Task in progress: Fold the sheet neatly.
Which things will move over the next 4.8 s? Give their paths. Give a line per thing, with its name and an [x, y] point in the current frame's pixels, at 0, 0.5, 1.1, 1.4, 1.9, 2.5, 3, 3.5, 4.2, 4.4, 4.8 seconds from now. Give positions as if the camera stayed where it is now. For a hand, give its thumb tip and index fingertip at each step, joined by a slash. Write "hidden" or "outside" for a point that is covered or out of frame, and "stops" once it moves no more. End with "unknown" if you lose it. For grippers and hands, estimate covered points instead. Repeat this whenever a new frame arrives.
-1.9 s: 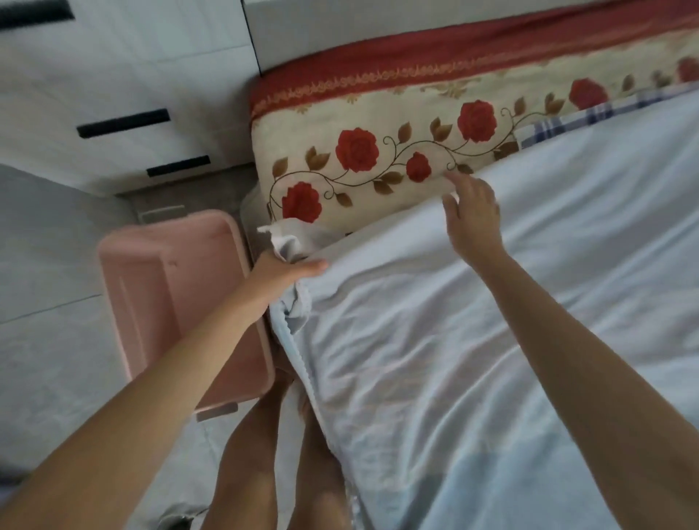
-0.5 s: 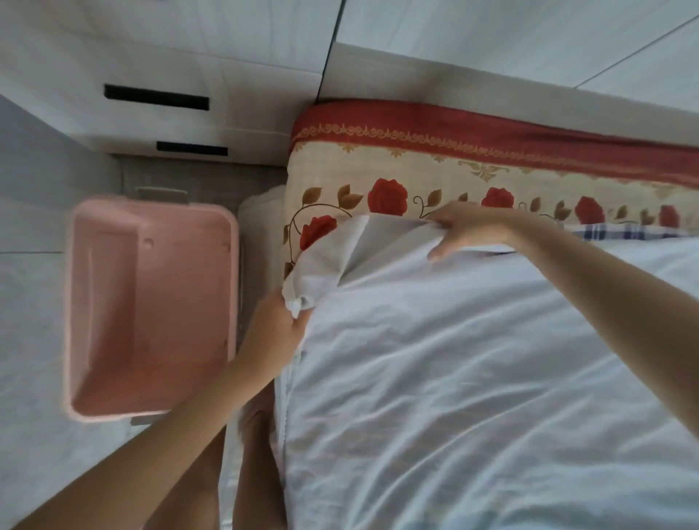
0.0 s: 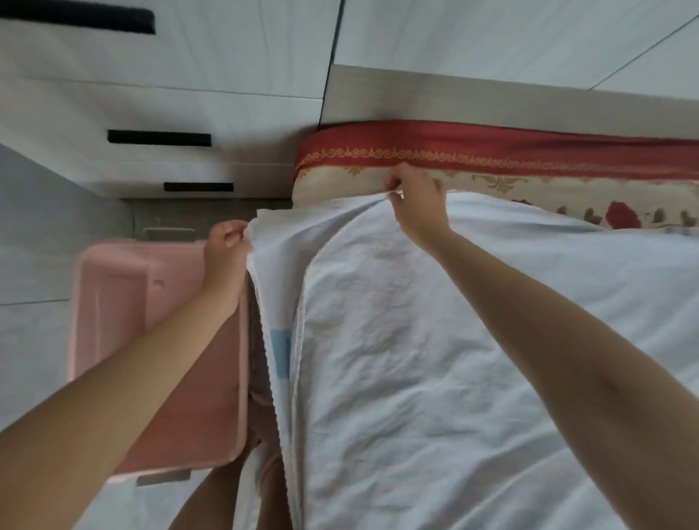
pale striped bed sheet: [481, 377] [509, 361] [528, 337] [522, 334] [488, 329] [511, 337] [535, 341] [511, 341] [543, 340] [551, 346] [633, 440]
left hand: [253, 245]/[246, 224] [389, 238]/[382, 199] [396, 212]/[369, 195] [377, 190]/[368, 191] [345, 175]/[336, 173] [384, 213]/[387, 191] [383, 195]/[379, 205] [370, 195]/[366, 202] [365, 201]/[357, 183] [362, 206]/[357, 175] [457, 327]/[460, 286]
right hand: [398, 194]/[387, 187] [519, 223]/[502, 194] [579, 194]/[564, 191] [506, 193]/[514, 183] [466, 187]/[466, 181] [501, 195]/[494, 187] [550, 206]/[565, 223] [526, 188]/[534, 184] [469, 223]/[489, 198] [531, 336]/[562, 324] [544, 359]/[580, 339]

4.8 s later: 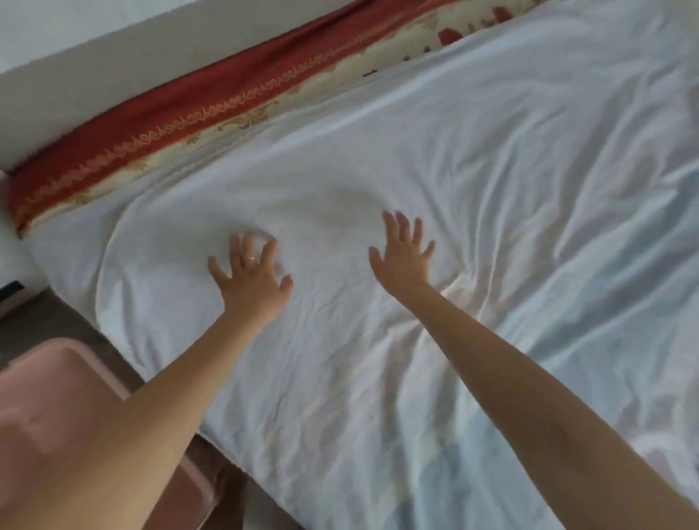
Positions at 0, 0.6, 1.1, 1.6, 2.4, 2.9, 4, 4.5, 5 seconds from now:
pale striped bed sheet: [459, 262] [498, 357] [540, 430] [580, 411] [631, 391] [633, 397] [601, 501] outside outside
left hand: [287, 271]/[269, 234] [447, 397]/[440, 361] outside [586, 514]/[562, 439] [632, 467]/[581, 400] [623, 460]/[575, 398] outside/[582, 511] outside outside
right hand: [375, 246]/[391, 210] [591, 432]/[613, 442] [637, 471]/[651, 449] outside/[689, 442] outside/[696, 428] outside outside outside outside

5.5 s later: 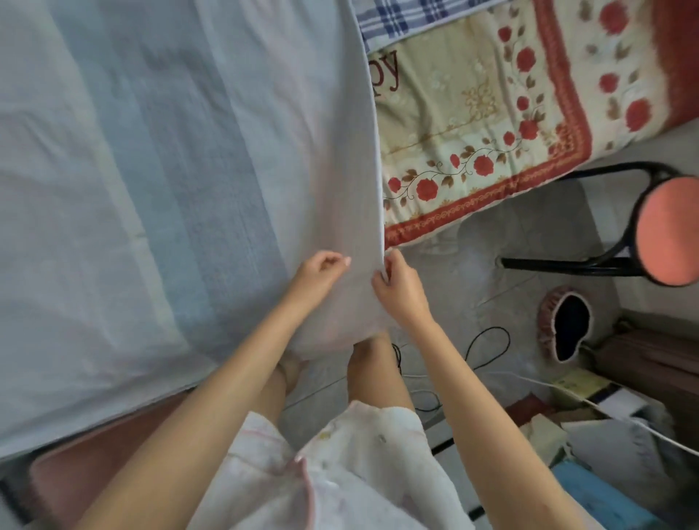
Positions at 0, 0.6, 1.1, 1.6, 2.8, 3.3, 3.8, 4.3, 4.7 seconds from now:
pale striped bed sheet: [175, 186] outside outside outside outside outside outside outside outside
left hand: [348, 260]/[347, 260] [34, 342]/[61, 344] outside outside outside outside outside outside outside
right hand: [378, 274]/[387, 277] [107, 321]/[58, 293] outside outside outside outside outside outside outside

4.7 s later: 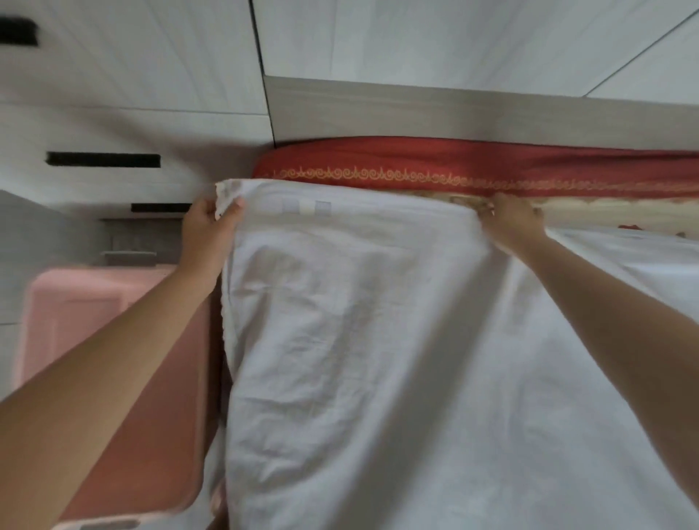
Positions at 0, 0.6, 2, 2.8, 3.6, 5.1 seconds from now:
pale striped bed sheet: [470, 366] [445, 401] [460, 376] [445, 380] [434, 371] [384, 396]
left hand: [240, 194]/[236, 205] [250, 319]/[247, 303] [242, 213]/[245, 227] [248, 230]/[238, 239] [242, 232]/[258, 219] [207, 252]/[207, 246]
right hand: [484, 204]/[490, 207] [395, 241]/[409, 197] [419, 209]/[425, 209] [430, 215]/[435, 218] [435, 198]/[441, 215] [236, 206]/[255, 197]

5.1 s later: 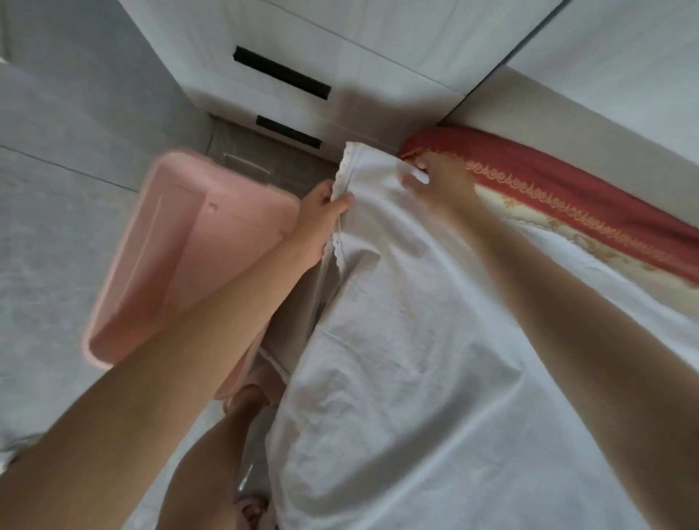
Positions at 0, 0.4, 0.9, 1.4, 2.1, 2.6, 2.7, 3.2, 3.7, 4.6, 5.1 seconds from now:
pale striped bed sheet: [470, 382] [435, 372] [411, 398] [403, 387] [438, 418] [448, 427] [446, 428] [445, 412] [477, 418] [439, 440] [443, 462]
left hand: [353, 199]/[355, 193] [334, 196]/[339, 199] [344, 193]/[348, 173] [343, 205]/[337, 179] [304, 312]/[315, 293] [325, 317]/[333, 314] [320, 326]/[327, 321] [296, 344]/[298, 324] [363, 424]/[344, 387] [205, 518]/[218, 505] [180, 489]/[191, 470]
right hand: [400, 169]/[410, 165] [346, 170]/[345, 172] [345, 214]/[350, 224] [340, 172]/[351, 176] [363, 156]/[369, 176] [367, 158]/[374, 176] [367, 155]/[375, 171] [375, 142]/[371, 153] [383, 147]/[384, 157] [361, 144]/[376, 156] [360, 126]/[374, 139]

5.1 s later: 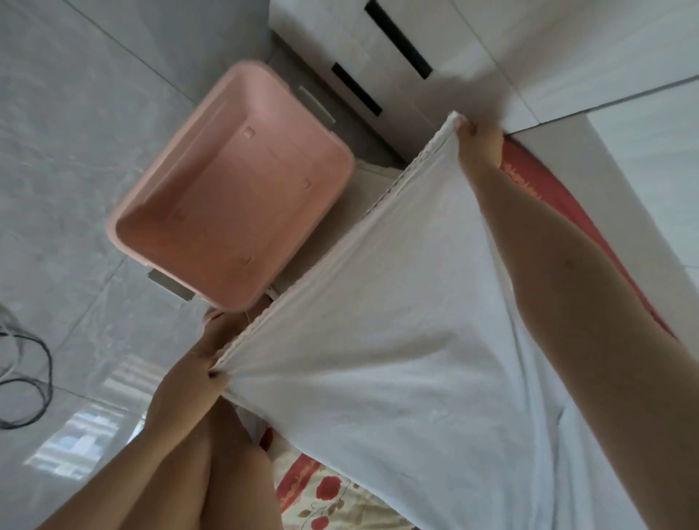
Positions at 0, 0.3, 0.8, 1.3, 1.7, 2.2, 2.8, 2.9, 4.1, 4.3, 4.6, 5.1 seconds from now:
pale striped bed sheet: [459, 382] [449, 375] [474, 377] [497, 420] [486, 418] [460, 412] [454, 424] [456, 423] [459, 408] [487, 420] [506, 416] [529, 411]
left hand: [219, 371]/[230, 358] [220, 363]/[216, 372] [218, 347]/[213, 349] [365, 416]/[387, 380] [358, 407]/[374, 370] [300, 453]/[334, 419] [359, 396]/[385, 369] [369, 392]/[393, 363] [326, 401]/[315, 357] [373, 396]/[404, 365] [446, 347]/[476, 286] [502, 342]/[523, 252]
right hand: [460, 117]/[459, 131] [463, 119]/[461, 127] [331, 361]/[339, 329] [379, 414]/[388, 383] [442, 453]/[473, 447] [406, 476]/[437, 486] [375, 496]/[375, 488] [373, 517]/[381, 516] [388, 493]/[402, 501] [396, 445]/[425, 437] [475, 357]/[513, 340] [551, 350]/[569, 348]

